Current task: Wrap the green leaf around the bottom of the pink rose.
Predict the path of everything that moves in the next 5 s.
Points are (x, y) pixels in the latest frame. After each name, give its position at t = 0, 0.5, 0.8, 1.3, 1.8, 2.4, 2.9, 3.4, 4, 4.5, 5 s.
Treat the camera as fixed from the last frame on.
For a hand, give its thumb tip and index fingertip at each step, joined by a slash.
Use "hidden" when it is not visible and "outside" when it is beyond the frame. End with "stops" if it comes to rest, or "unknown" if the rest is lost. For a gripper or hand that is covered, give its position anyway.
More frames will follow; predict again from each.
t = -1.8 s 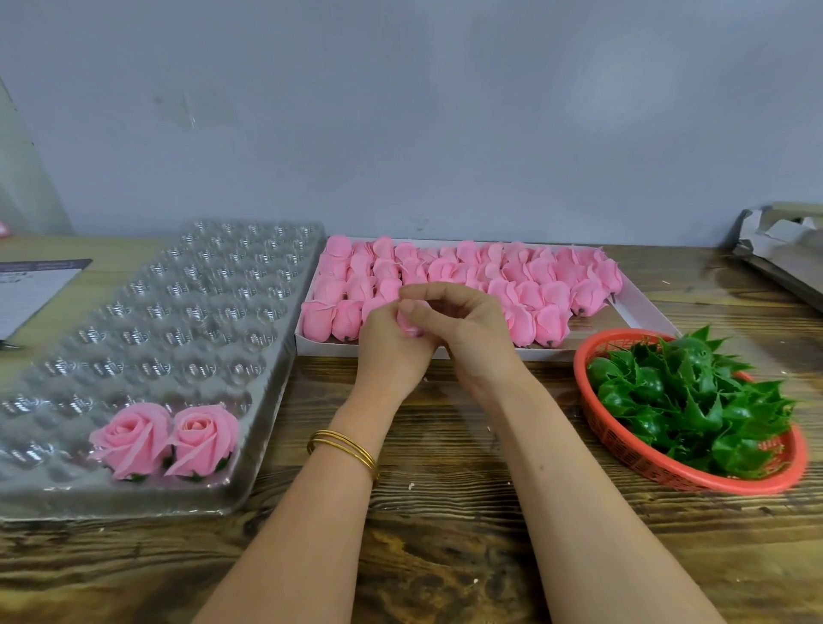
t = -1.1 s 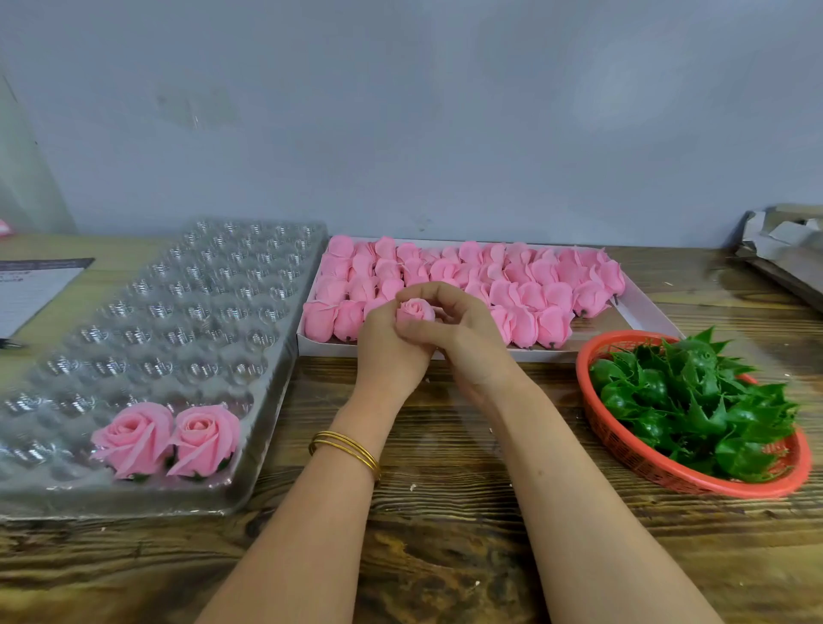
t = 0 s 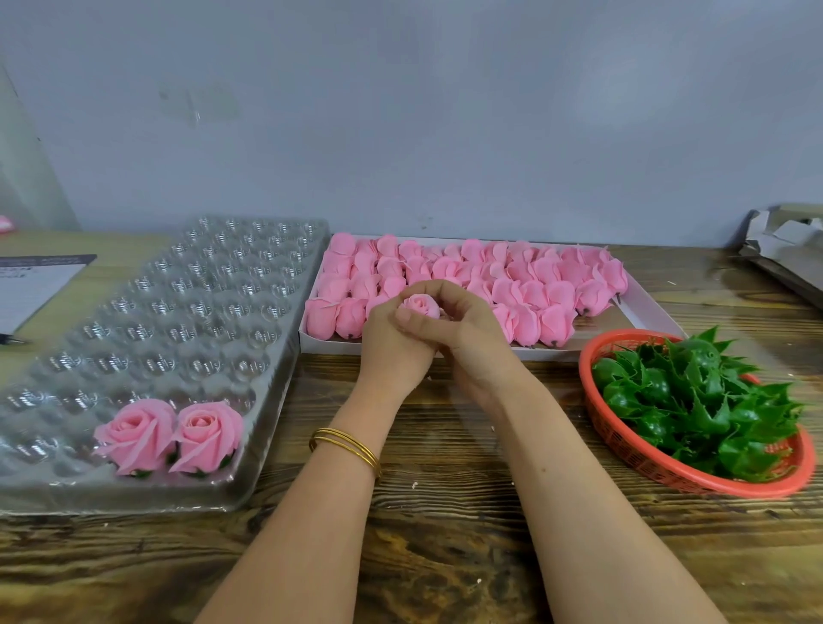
pink rose: (420, 310) (421, 318) (425, 313) (419, 312) (426, 315) (433, 318) (428, 323) (446, 335) (436, 324) stops
left hand: (434, 313)/(448, 317) (457, 323)/(473, 312) (455, 327)/(471, 309) (443, 316)/(455, 321) (442, 325)/(452, 333) (441, 311)/(458, 324) (454, 323)/(462, 324) (476, 364)/(477, 319) (464, 356)/(461, 337) (470, 353)/(468, 331) (468, 357)/(468, 345)
right hand: (393, 319)/(402, 300) (415, 306)/(415, 292) (405, 314)/(411, 292) (409, 309)/(394, 287) (415, 290)/(396, 306) (398, 299)/(395, 298) (401, 306)/(403, 289) (433, 296)/(414, 309) (426, 284)/(392, 309) (431, 292)/(401, 297) (434, 300)/(416, 297)

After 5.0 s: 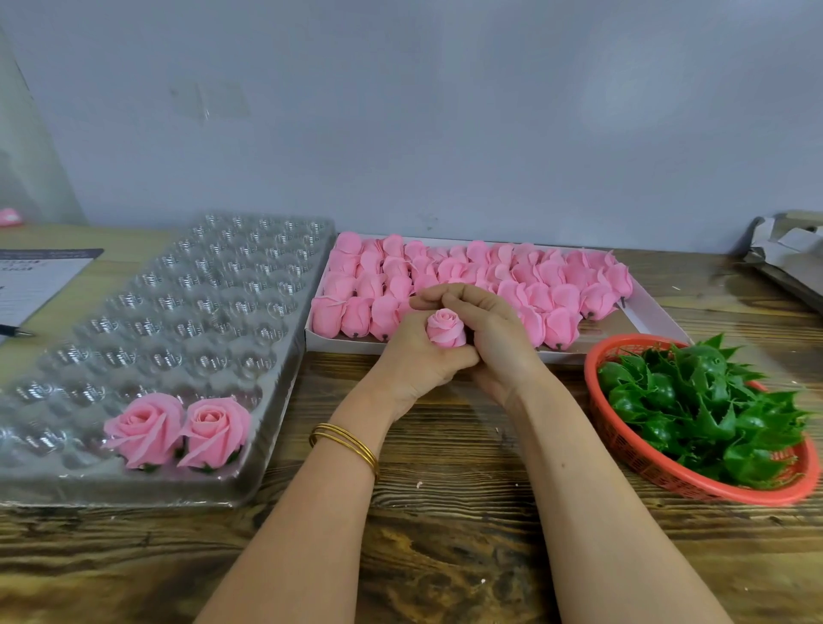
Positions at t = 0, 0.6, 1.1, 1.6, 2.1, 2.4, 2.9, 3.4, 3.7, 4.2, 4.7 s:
pink rose: (446, 328) (431, 328) (433, 320) (429, 318) (435, 322) (433, 329) (436, 323) (438, 318) (434, 316) (439, 323) (432, 320)
left hand: (474, 358)/(475, 346) (459, 333)/(471, 331) (444, 312)/(467, 325) (439, 314)/(452, 325) (455, 323)/(460, 326) (441, 326)/(452, 328) (437, 323)/(448, 330) (435, 308)/(445, 324) (436, 303)/(444, 319) (476, 328)/(479, 318) (468, 337)/(468, 332)
right hand: (441, 300)/(423, 297) (417, 293)/(398, 306) (402, 310)/(393, 299) (401, 311)/(407, 286) (441, 277)/(422, 298) (435, 289)/(428, 320) (426, 299)/(423, 323) (408, 300)/(395, 302) (396, 309)/(399, 295) (435, 286)/(416, 298) (420, 311)/(411, 297)

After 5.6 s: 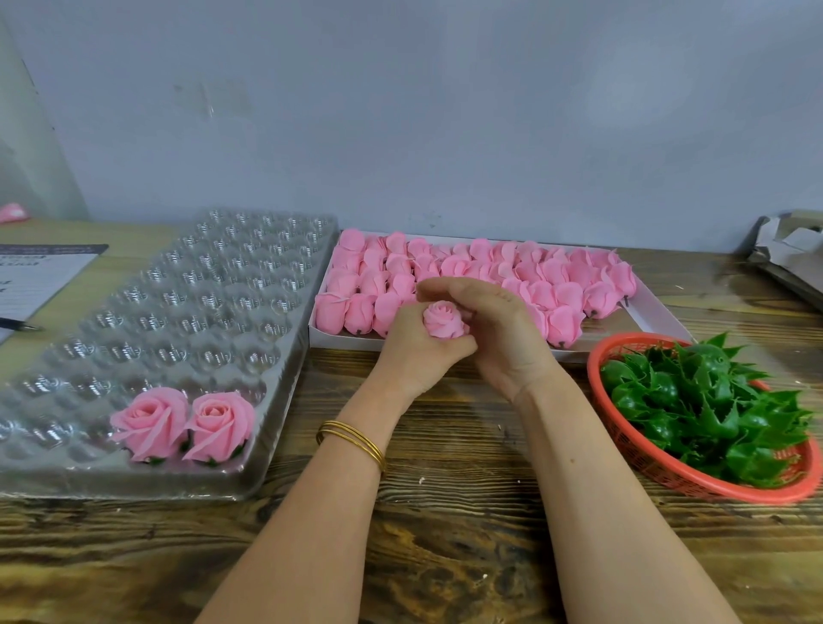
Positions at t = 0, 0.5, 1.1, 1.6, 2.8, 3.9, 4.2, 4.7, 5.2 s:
pink rose: (444, 320) (451, 330) (438, 316) (412, 300) (417, 300) (416, 299) (417, 299) (416, 294) (421, 305)
left hand: (473, 340)/(476, 327) (487, 353)/(494, 321) (470, 337)/(471, 315) (446, 307)/(439, 296) (464, 309)/(439, 309) (466, 306)/(447, 317) (461, 306)/(447, 304) (454, 278)/(429, 242) (444, 300)/(441, 275)
right hand: (439, 295)/(424, 286) (438, 304)/(426, 310) (447, 291)/(419, 295) (451, 299)/(425, 290) (425, 335)/(422, 328) (420, 335)/(426, 330) (417, 337)/(418, 324) (433, 311)/(421, 305) (440, 325)/(421, 285)

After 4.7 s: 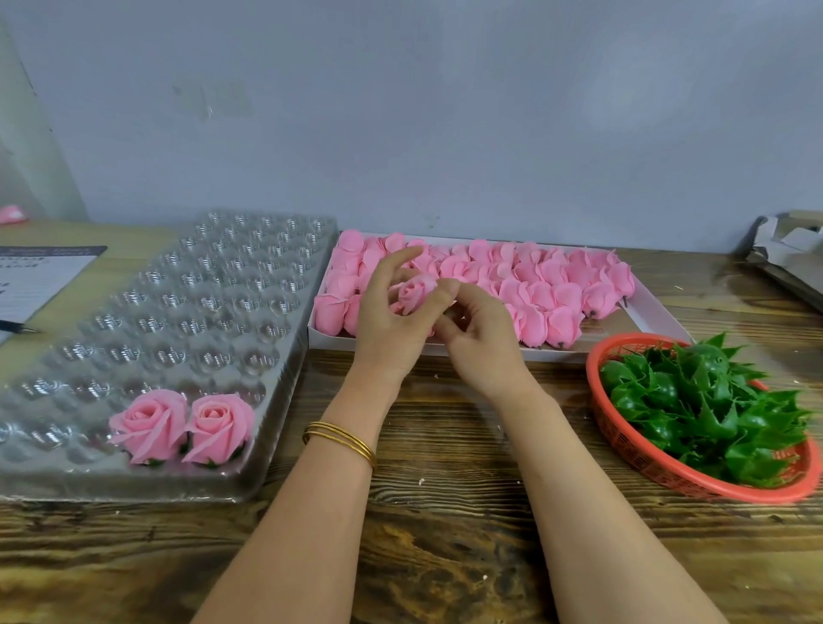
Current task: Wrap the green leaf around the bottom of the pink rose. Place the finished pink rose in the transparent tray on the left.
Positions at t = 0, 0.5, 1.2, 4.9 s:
left hand: (453, 278)/(428, 243) (443, 301)/(440, 276) (431, 298)/(431, 291) (118, 451)/(133, 376)
right hand: (432, 312)/(421, 306) (439, 326)/(420, 286) (433, 325)/(436, 291) (433, 318)/(443, 285)

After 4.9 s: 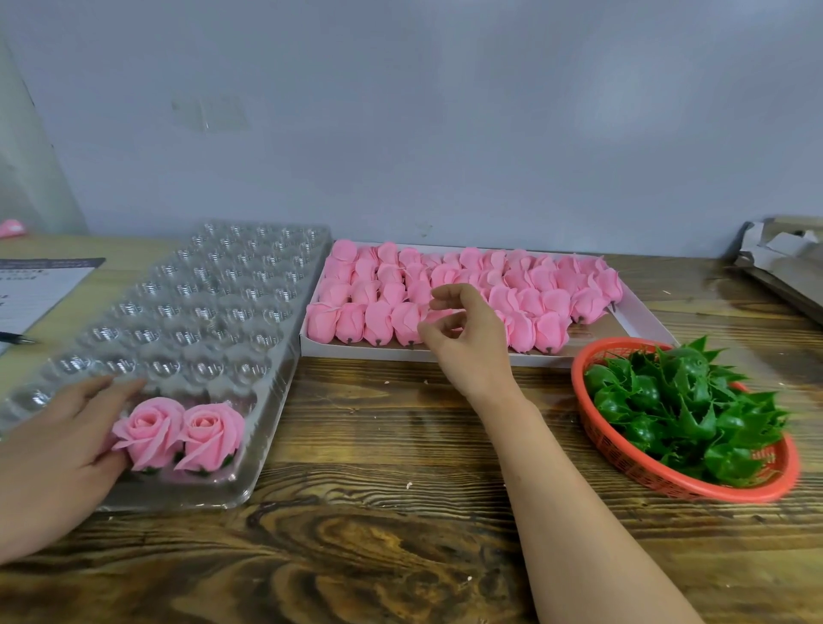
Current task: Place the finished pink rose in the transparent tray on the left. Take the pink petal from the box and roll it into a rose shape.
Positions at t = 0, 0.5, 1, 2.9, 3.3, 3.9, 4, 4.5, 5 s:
pink rose: (552, 332) (552, 332) (552, 332) hidden hidden (531, 286) (517, 287) (440, 289) (404, 309)
right hand: (422, 325)/(431, 293) (432, 323)/(435, 291) (479, 311)/(477, 284) unknown

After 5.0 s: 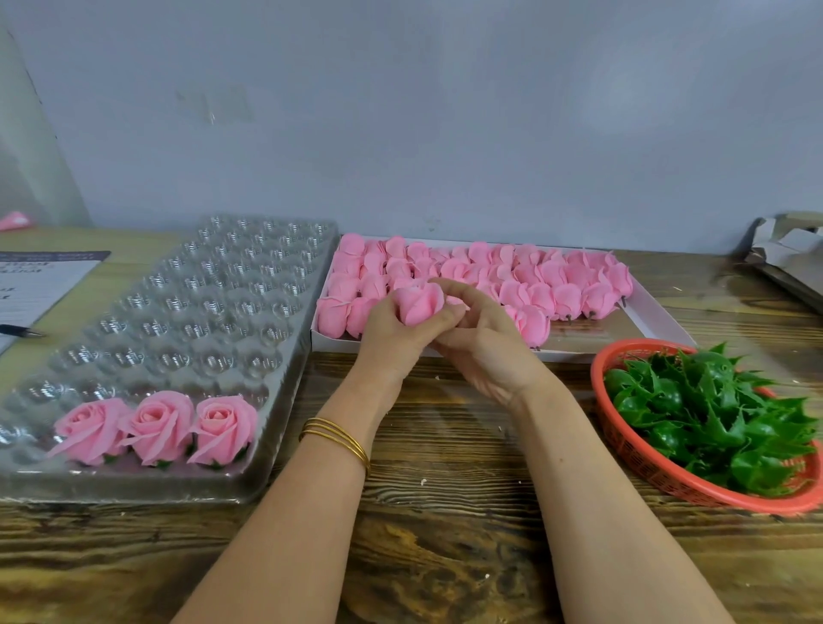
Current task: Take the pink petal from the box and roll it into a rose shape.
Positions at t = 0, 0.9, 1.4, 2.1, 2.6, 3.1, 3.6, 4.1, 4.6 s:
left hand: (462, 309)/(445, 300) (457, 319)/(453, 298) (454, 305)/(443, 301) (451, 288)/(453, 296) (449, 294)/(452, 303) (447, 294)/(445, 305) (447, 297)/(453, 312) (446, 296)/(452, 300) (439, 289)/(434, 316)
right hand: (426, 338)/(424, 288) (422, 302)/(421, 294) (438, 290)/(421, 295) (410, 353)/(411, 301) (410, 347)/(413, 294) (409, 352)/(412, 295) (411, 346)/(407, 303) (407, 346)/(414, 292) (432, 306)/(427, 284)

